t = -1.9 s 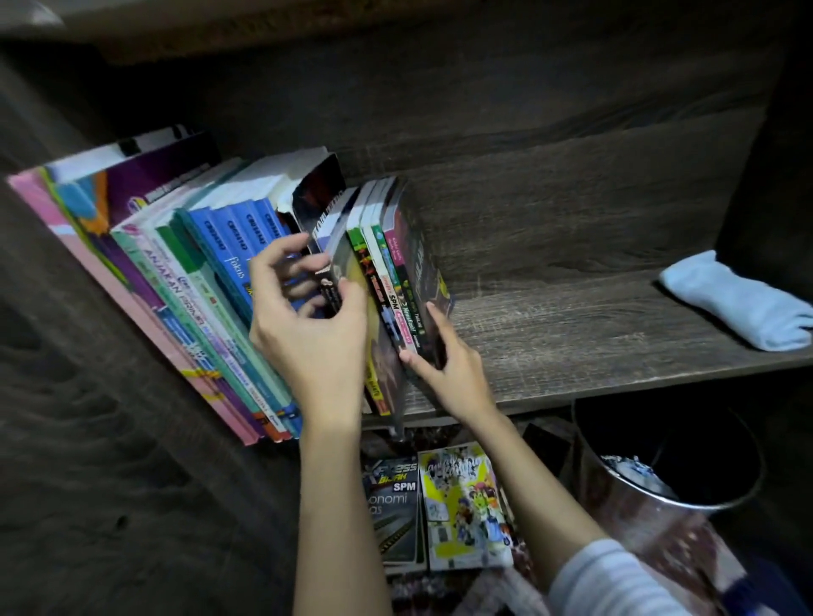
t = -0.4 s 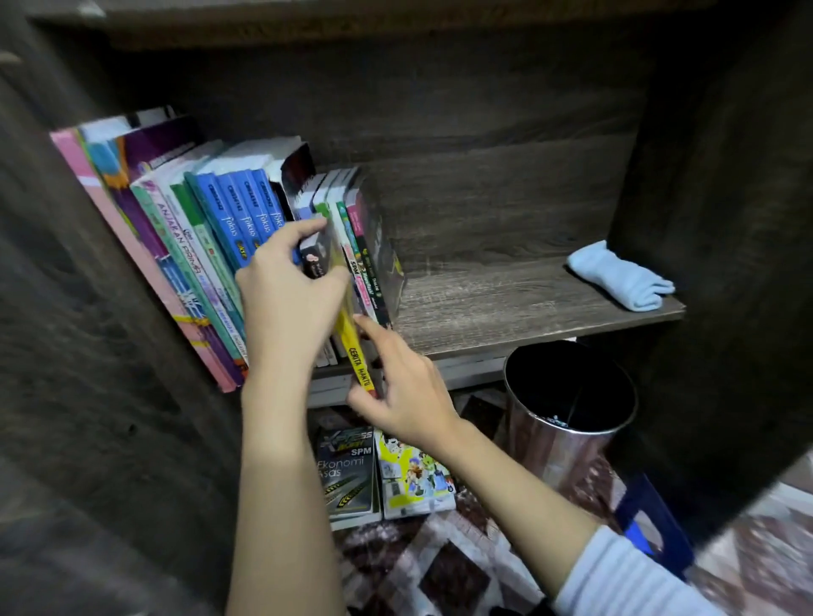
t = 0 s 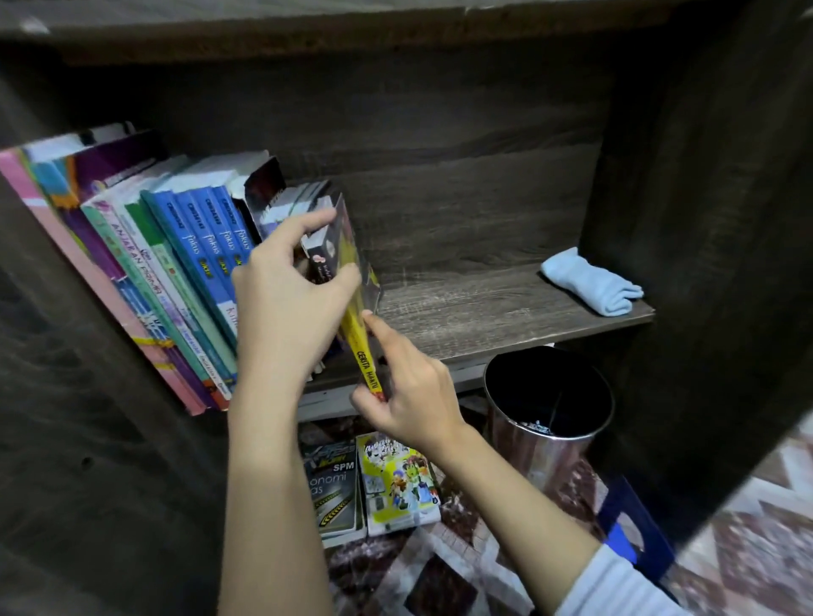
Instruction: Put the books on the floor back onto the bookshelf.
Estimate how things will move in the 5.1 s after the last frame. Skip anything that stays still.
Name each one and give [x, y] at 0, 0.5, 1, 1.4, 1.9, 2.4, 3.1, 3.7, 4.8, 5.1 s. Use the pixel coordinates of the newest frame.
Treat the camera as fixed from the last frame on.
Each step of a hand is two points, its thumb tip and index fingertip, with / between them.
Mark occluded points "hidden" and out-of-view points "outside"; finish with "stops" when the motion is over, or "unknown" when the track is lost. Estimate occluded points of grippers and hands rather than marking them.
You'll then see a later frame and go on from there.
black and yellow paperback: [352, 311] [366, 299] [359, 283] [351, 269] stops
left hand: [361, 261]/[353, 211] [369, 260]/[351, 211] [359, 266]/[336, 214] [350, 257]/[275, 206] [341, 255]/[263, 217] [274, 244]/[272, 214] [316, 250]/[298, 218] [304, 268]/[273, 215] [305, 255]/[277, 243] [294, 265]/[281, 244]
right hand: [359, 380]/[365, 308] [366, 337]/[368, 279] [361, 367]/[360, 296] [365, 357]/[363, 294] [358, 346]/[359, 284] [360, 351]/[361, 288] [359, 348]/[362, 288] stops

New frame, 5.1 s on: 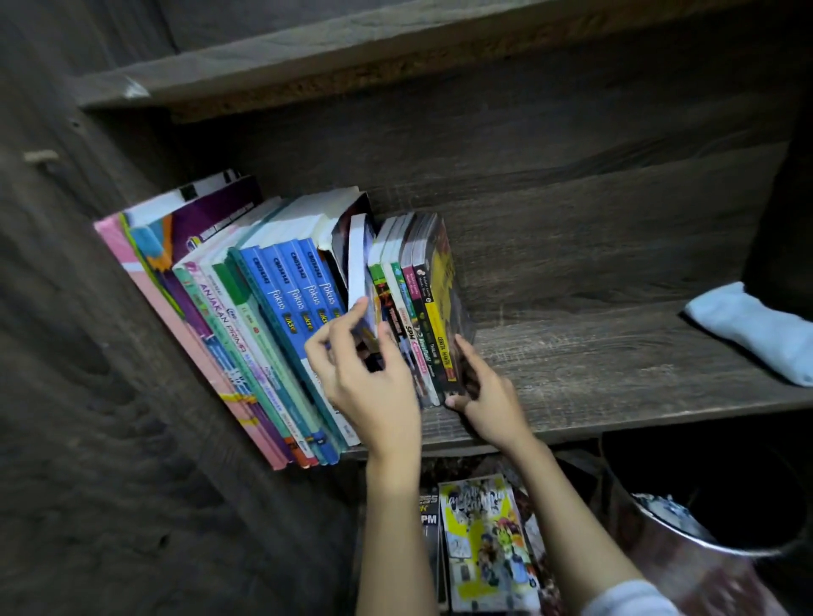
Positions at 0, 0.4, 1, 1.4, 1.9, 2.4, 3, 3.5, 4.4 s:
black and yellow paperback: [440, 311] [440, 315] [436, 309] [437, 313] [463, 316] [474, 315] [486, 316] [480, 311] [466, 313]
purple Bahasa Melayu book: [362, 298] [368, 347] [372, 370] [349, 429] [366, 425] [423, 345] [409, 327] [424, 305] [423, 309]
book with pink and black spine: [423, 320] [423, 320] [423, 320] [423, 320] [451, 320] [461, 315] [470, 313] [464, 311] [454, 314]
left hand: [382, 321]/[367, 299] [388, 330]/[332, 305] [375, 342]/[344, 339] [345, 368]/[328, 379] [372, 356]/[354, 366] [405, 300]/[391, 301] [382, 286]/[365, 288] [427, 307]/[405, 306] [427, 321]/[392, 292]
right hand: [442, 403]/[454, 331] [450, 398]/[459, 331] [428, 378]/[453, 327] [435, 372]/[454, 332] [454, 376]/[471, 332] [464, 375]/[478, 333] [470, 371]/[482, 329] [467, 372]/[481, 328] [455, 377]/[464, 320]

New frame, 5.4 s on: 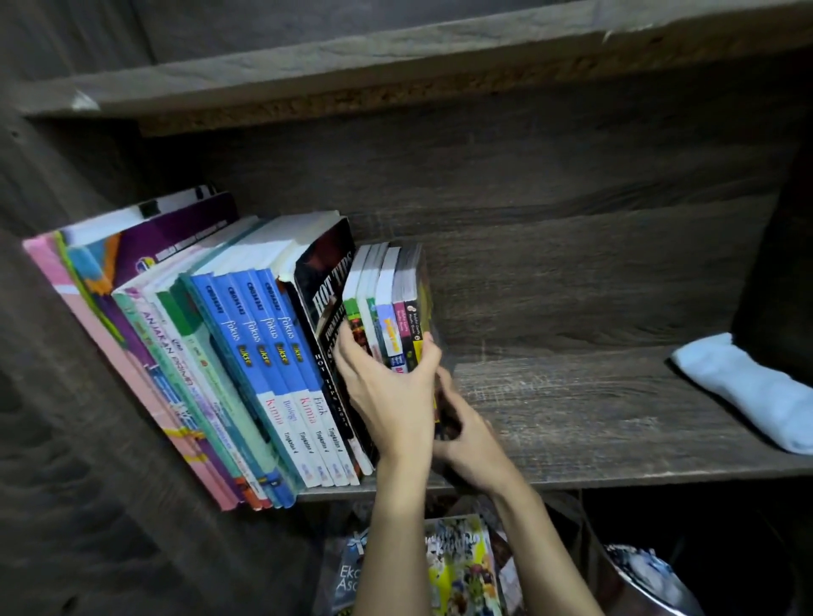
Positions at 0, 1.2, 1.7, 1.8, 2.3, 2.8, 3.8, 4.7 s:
black and yellow paperback: [422, 333] [416, 343] [417, 344] [418, 345] [416, 342] [422, 400] stops
purple Bahasa Melayu book: [393, 340] [383, 352] stops
book with pink and black spine: [406, 337] [398, 348] [399, 354] stops
left hand: [427, 333]/[344, 318] [377, 365]/[321, 319] [385, 415]/[356, 343] [387, 418]/[353, 345] [382, 417]/[357, 345] [385, 426]/[360, 347] [392, 562]/[416, 551] [429, 608]/[419, 612]
right hand: [405, 446]/[425, 359] [397, 428]/[422, 357] [402, 431]/[423, 359] [407, 434]/[423, 363] [417, 447]/[427, 377] [416, 437]/[429, 383] [488, 552]/[502, 561] [484, 611]/[488, 615]

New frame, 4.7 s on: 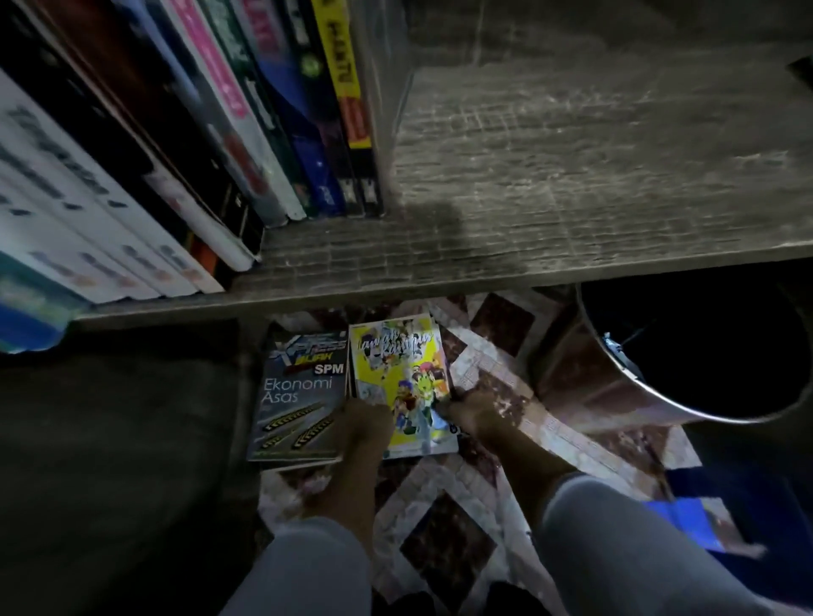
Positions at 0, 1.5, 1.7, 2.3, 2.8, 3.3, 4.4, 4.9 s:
red and black comic book: hidden [368, 360] [368, 354] [372, 382] hidden hidden [740, 97] [689, 111]
yellow comic book with cartoon animals on the back: [403, 385] [423, 378] [422, 366] [440, 380] [604, 581] hidden hidden outside
left hand: [375, 412]/[363, 414] [421, 358]/[388, 387] [418, 354]/[392, 378] [446, 379]/[440, 398] [540, 566]/outside unknown
right hand: [435, 406]/[438, 409] [429, 373]/[465, 379] [438, 368]/[470, 376] [475, 376]/[518, 372] [678, 543]/[703, 468] unknown

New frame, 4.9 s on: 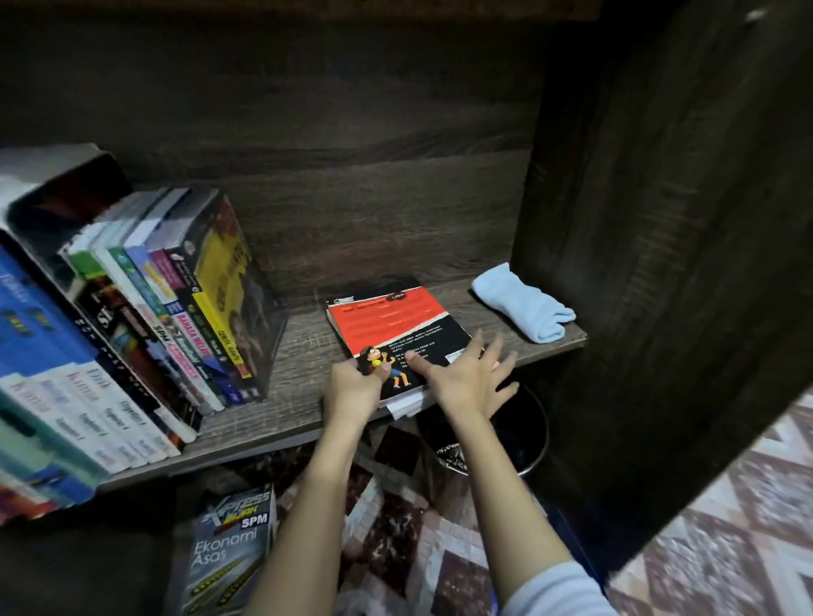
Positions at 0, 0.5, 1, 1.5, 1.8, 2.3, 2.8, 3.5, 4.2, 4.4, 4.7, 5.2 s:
red and black comic book: [396, 333] [413, 329] [407, 336] [355, 249] [269, 310] [242, 309] [242, 297] stops
pink and white comic book: [406, 400] [406, 400] [406, 400] [406, 400] [406, 400] [406, 400] [406, 400] [406, 400] [415, 332] [409, 334] [412, 340] [411, 353]
left hand: [387, 362]/[384, 366] [391, 349]/[386, 353] [367, 357]/[369, 356] [248, 272]/[239, 239] [273, 243]/[213, 174] [240, 279]/[198, 226] [218, 303]/[175, 218] [211, 283]/[170, 220] [272, 282]/[275, 269] [361, 319]/[359, 333] [405, 365]/[383, 381] [364, 384]/[371, 383]
right hand: [408, 349]/[486, 329] [419, 343]/[488, 334] [427, 346]/[437, 342] [353, 326]/[369, 292] [283, 370]/[273, 322] [259, 395]/[261, 339] [270, 406]/[269, 347] [271, 388]/[267, 347] [398, 328]/[400, 306] [442, 342]/[481, 326] [442, 350]/[467, 335] [427, 358]/[444, 360]

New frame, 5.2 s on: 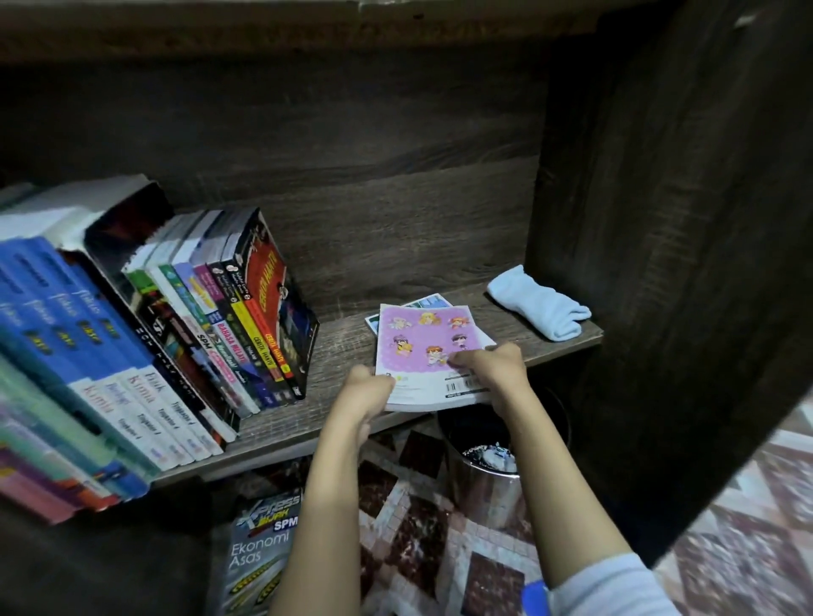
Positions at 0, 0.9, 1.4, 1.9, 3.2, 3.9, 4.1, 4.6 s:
pink and white comic book: [432, 353] [361, 282] [266, 294] [274, 301] [286, 293] stops
yellow comic book with cartoon animals on the back: [426, 304] [426, 304] [426, 304] [426, 304] [426, 304] [434, 347] [431, 348] [426, 371]
left hand: [388, 384]/[395, 383] [327, 274]/[296, 231] [289, 295]/[238, 207] [278, 303]/[243, 233] [258, 287]/[233, 240] [376, 358]/[387, 358] [396, 381]/[401, 386] [377, 389]/[363, 386]
right hand: [447, 358]/[464, 359] [385, 337]/[397, 303] [303, 373]/[301, 332] [290, 402]/[287, 338] [323, 391]/[304, 349] [456, 359]/[477, 340] [453, 359]/[481, 344] [453, 364]/[480, 366]

